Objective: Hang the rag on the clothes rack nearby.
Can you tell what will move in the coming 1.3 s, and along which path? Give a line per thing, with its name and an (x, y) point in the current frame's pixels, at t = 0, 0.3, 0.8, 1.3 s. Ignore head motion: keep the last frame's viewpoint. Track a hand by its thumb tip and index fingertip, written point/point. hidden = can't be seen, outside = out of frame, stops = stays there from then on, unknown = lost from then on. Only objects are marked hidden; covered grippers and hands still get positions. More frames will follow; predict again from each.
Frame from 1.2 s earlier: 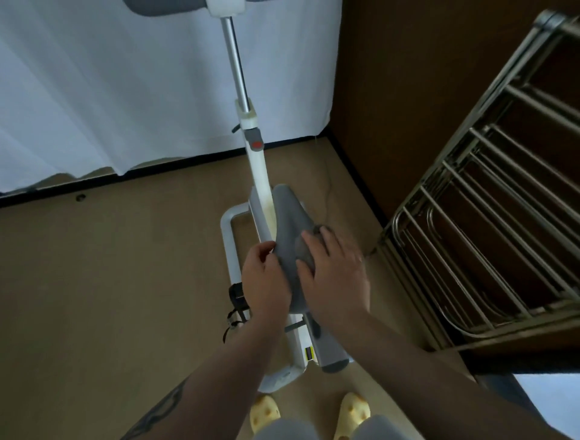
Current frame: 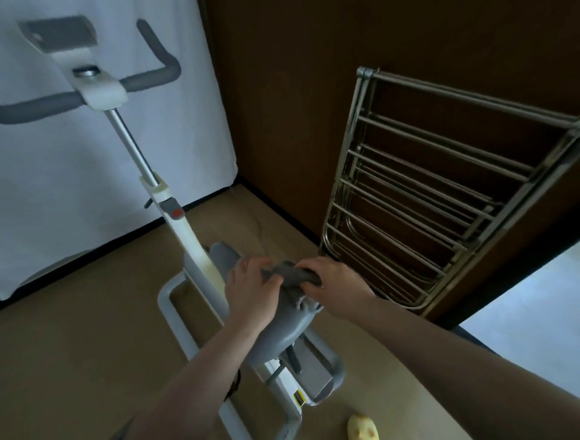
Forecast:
gray rag: (295, 280) (373, 270) (491, 184) (542, 97)
left hand: (276, 271)/(271, 258) (328, 244)/(330, 239) (436, 153)/(430, 162) (512, 82)/(504, 87)
right hand: (302, 282)/(293, 267) (376, 254)/(366, 247) (501, 166)/(489, 155) (565, 73)/(554, 64)

